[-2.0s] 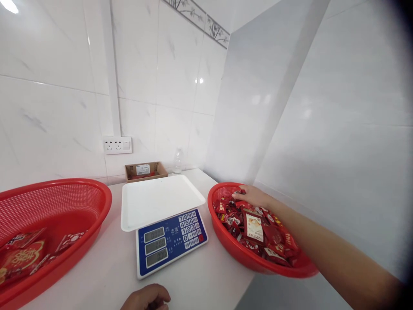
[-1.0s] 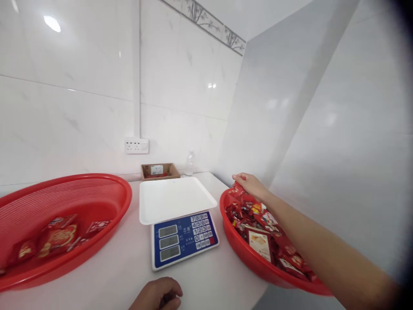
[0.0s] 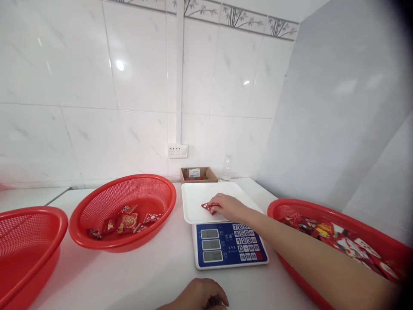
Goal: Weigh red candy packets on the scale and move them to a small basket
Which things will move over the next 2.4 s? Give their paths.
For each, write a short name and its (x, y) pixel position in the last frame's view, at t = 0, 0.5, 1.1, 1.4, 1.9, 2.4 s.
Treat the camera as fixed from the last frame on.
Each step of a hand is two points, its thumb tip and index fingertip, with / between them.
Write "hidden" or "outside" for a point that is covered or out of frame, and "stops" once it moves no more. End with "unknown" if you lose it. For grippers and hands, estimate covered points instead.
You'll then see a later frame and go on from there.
small triangular red candy packet: (225, 191) (222, 201) (226, 207) stops
right hand: (213, 206)/(209, 209) (218, 204)/(214, 198) (301, 213)/(294, 204) (329, 242)/(321, 230) (282, 227)/(279, 221) (293, 213)/(293, 212)

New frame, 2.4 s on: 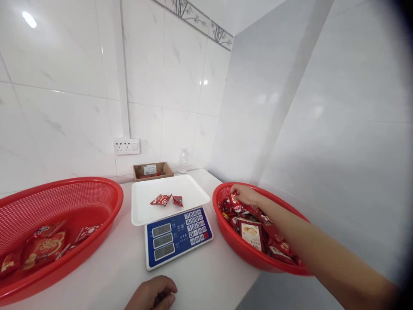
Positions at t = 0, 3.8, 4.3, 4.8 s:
red and white candy packet: (236, 202) (167, 198) stops
right hand: (230, 194)/(230, 194) (250, 211)/(250, 208) (253, 203)/(249, 202) (244, 189)/(244, 186)

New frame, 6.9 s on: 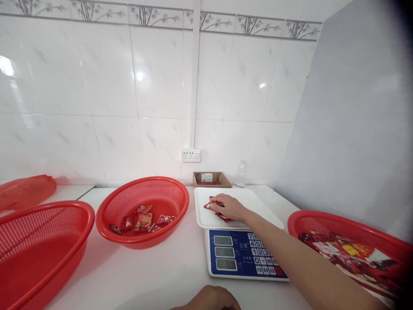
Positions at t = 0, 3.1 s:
red candy packet with white label: (216, 203) (232, 202)
right hand: (211, 204)/(209, 201) outside

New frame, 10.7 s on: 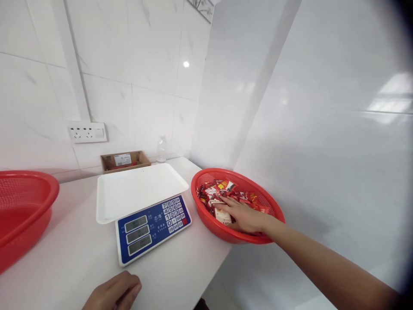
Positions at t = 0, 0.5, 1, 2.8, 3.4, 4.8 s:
right hand: (229, 227)/(215, 204) (222, 213)/(209, 201) (220, 200)/(214, 199) (220, 208)/(219, 206) (212, 216)/(201, 196) (188, 164)/(189, 165)

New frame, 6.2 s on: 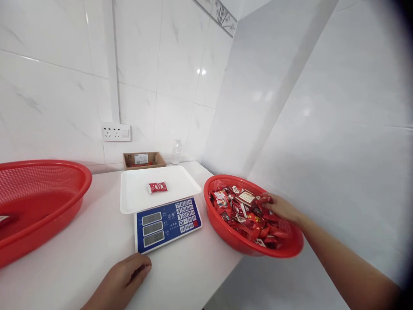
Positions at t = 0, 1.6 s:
small dark red candy packet: (263, 201) (166, 185)
right hand: (262, 204)/(255, 200) (163, 174)/(162, 174)

